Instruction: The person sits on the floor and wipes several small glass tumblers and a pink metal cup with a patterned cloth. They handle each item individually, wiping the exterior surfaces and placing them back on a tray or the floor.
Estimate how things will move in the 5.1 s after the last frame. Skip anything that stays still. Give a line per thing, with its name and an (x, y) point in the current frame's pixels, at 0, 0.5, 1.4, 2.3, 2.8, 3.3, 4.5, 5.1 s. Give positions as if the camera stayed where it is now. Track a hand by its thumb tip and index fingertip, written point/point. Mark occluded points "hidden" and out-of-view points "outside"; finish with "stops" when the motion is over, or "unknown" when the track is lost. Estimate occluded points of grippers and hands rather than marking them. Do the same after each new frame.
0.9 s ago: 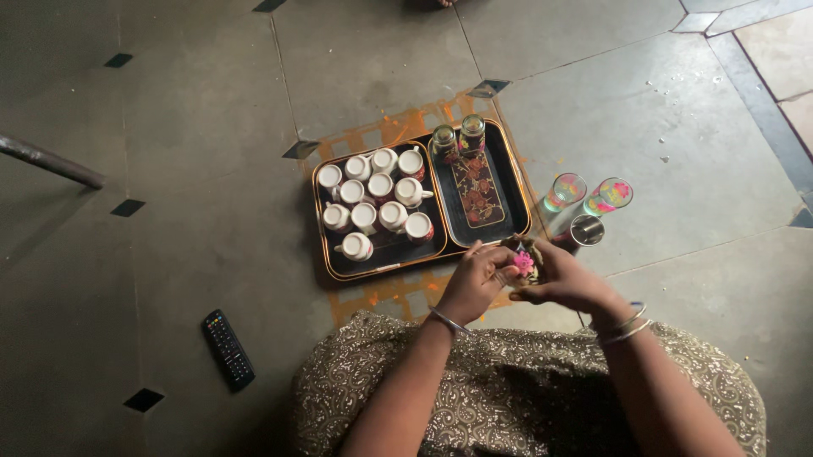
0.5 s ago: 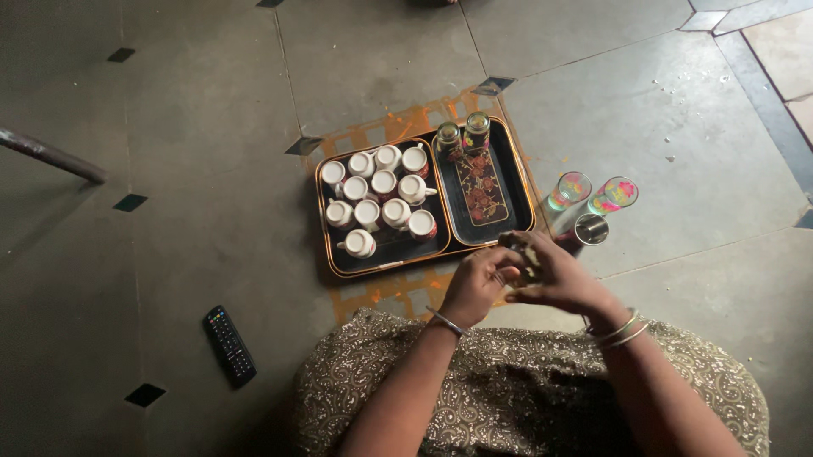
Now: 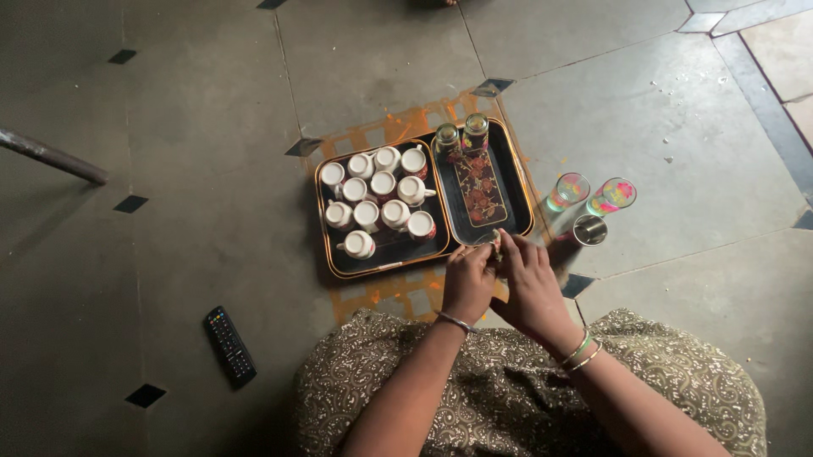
glass tumbler with pink flower print: (499, 258) (501, 259) (511, 270) (502, 263) (520, 266) (542, 272) (530, 271) (524, 272)
left hand: (498, 259)/(498, 252) (502, 259)/(501, 251) (510, 268)/(510, 262) (505, 255)/(504, 252) (522, 270)/(517, 268) (533, 283)/(536, 277) (522, 272)/(516, 269) (522, 272)/(516, 269)
right hand: (492, 298)/(505, 230) (488, 304)/(506, 232) (502, 293)/(504, 219) (489, 300)/(505, 229) (506, 289)/(510, 238) (527, 298)/(509, 251) (510, 293)/(499, 249) (508, 289)/(501, 236)

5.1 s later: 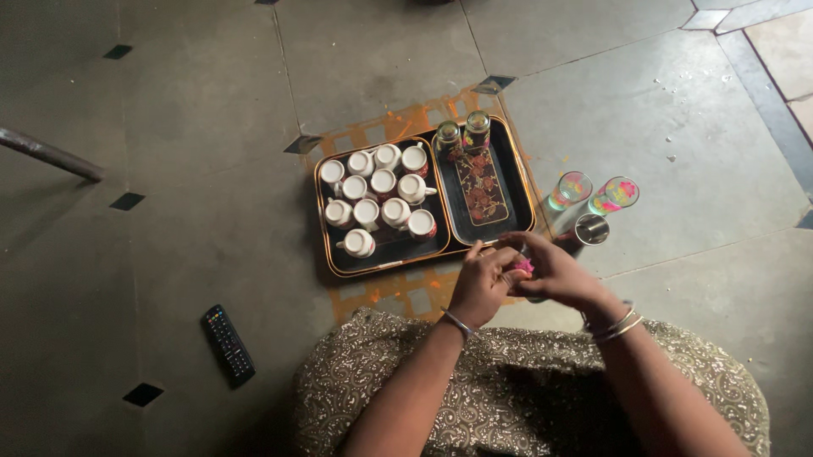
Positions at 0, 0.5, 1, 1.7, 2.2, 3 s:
glass tumbler with pink flower print: (525, 270) (506, 269) (496, 259) (511, 262) (503, 259) (510, 272)
left hand: (523, 270)/(517, 267) (509, 258)/(504, 254) (490, 256)/(496, 245) (512, 262)/(511, 256) (500, 264)/(511, 237) (509, 267)/(509, 250)
right hand: (509, 287)/(502, 234) (494, 285)/(504, 227) (487, 295)/(503, 231) (499, 286)/(503, 229) (500, 281)/(506, 222) (497, 290)/(504, 228)

